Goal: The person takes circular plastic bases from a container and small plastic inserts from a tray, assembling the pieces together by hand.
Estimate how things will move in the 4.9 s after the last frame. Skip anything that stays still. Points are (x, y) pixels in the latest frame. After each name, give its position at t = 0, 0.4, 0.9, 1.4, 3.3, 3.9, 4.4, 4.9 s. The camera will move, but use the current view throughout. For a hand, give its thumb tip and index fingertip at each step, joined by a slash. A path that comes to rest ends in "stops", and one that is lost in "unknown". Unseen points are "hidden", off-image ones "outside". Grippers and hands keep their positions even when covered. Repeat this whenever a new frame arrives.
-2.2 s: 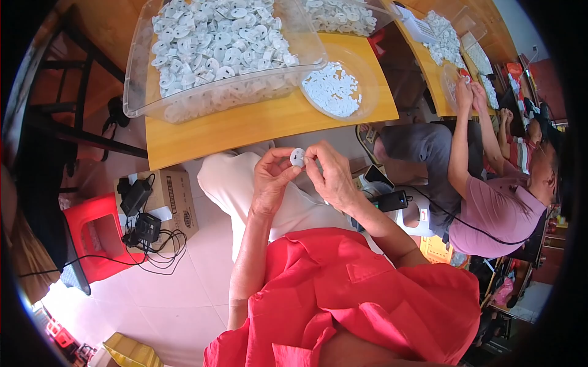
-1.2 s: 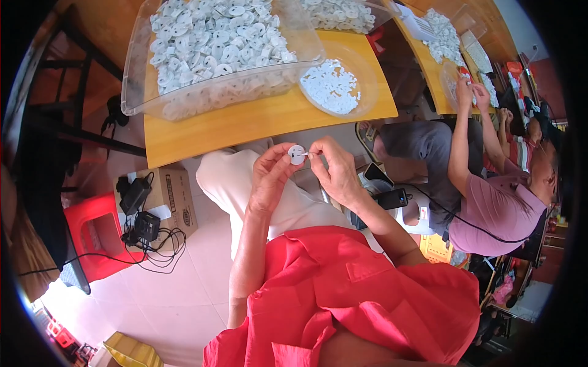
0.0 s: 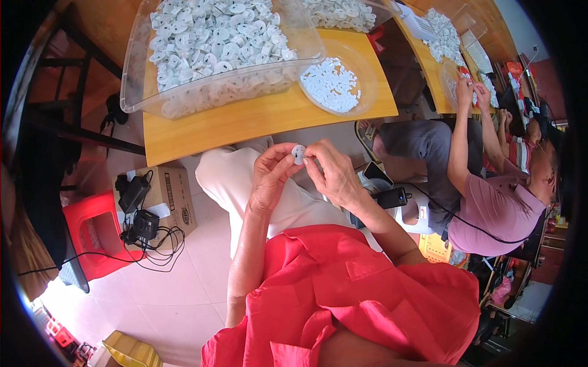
white circular plastic base: hidden hidden hidden hidden (265, 30) (292, 152) stops
left hand: (290, 155)/(295, 146) (291, 156)/(296, 147) (292, 155)/(297, 147) (292, 157)/(296, 149) (285, 154)/(293, 142) (282, 152)/(293, 142) (275, 157)/(289, 141) (278, 157)/(292, 142)
right hand: (310, 158)/(313, 155) (307, 157)/(310, 155) (311, 160)/(315, 156) (308, 158)/(312, 156) (278, 33)/(269, 23) (305, 164)/(303, 156) (322, 92)/(323, 88) (331, 85)/(325, 84)

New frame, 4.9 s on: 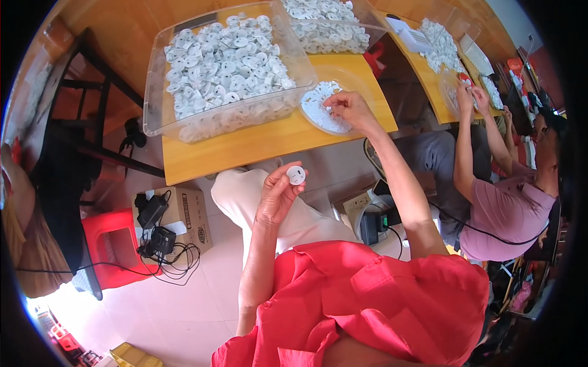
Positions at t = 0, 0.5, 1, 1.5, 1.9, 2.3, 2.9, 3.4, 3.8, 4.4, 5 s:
left hand: (283, 176)/(297, 162) (283, 177)/(297, 162) (287, 178)/(299, 168) (292, 179)/(301, 171) (295, 178)/(302, 171) (294, 179)/(302, 172) (297, 180)/(303, 173) (299, 181)/(303, 174) (298, 181)/(303, 175) (287, 184)/(292, 175) (284, 184)/(292, 169)
right hand: (332, 107)/(326, 107) (334, 109)/(328, 110) (317, 168)/(313, 163) (307, 178)/(305, 175) (309, 178)/(307, 174) (311, 180)/(310, 175) (309, 179)/(312, 177) (310, 180)/(312, 177) (312, 179)/(312, 177) (299, 186)/(299, 177) (298, 195)/(292, 172)

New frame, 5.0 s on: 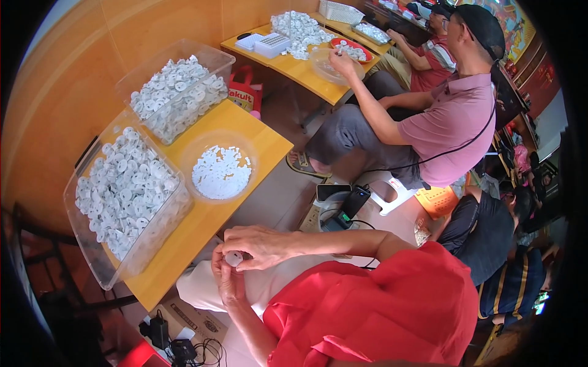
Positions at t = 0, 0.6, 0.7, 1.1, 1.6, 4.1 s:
white circular plastic base: (233, 258) (165, 83) hidden hidden hidden hidden
left hand: (223, 265)/(224, 245) (229, 255)/(229, 243) (229, 254)/(229, 242) (231, 250)/(231, 240) (233, 241)/(234, 233) (232, 244)/(233, 236)
right hand: (240, 267)/(222, 253) (177, 79)/(175, 63) (172, 72)/(172, 58) (229, 189)/(196, 119) (443, 347)/(478, 345) (266, 237)/(252, 248)

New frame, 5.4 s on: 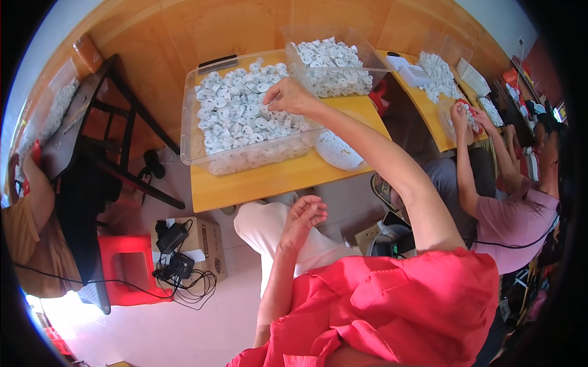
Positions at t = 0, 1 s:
white circular plastic base: (267, 106) (308, 204)
left hand: (315, 205)/(318, 199) (299, 203)/(309, 196)
right hand: (272, 110)/(268, 105) (323, 200)/(323, 186)

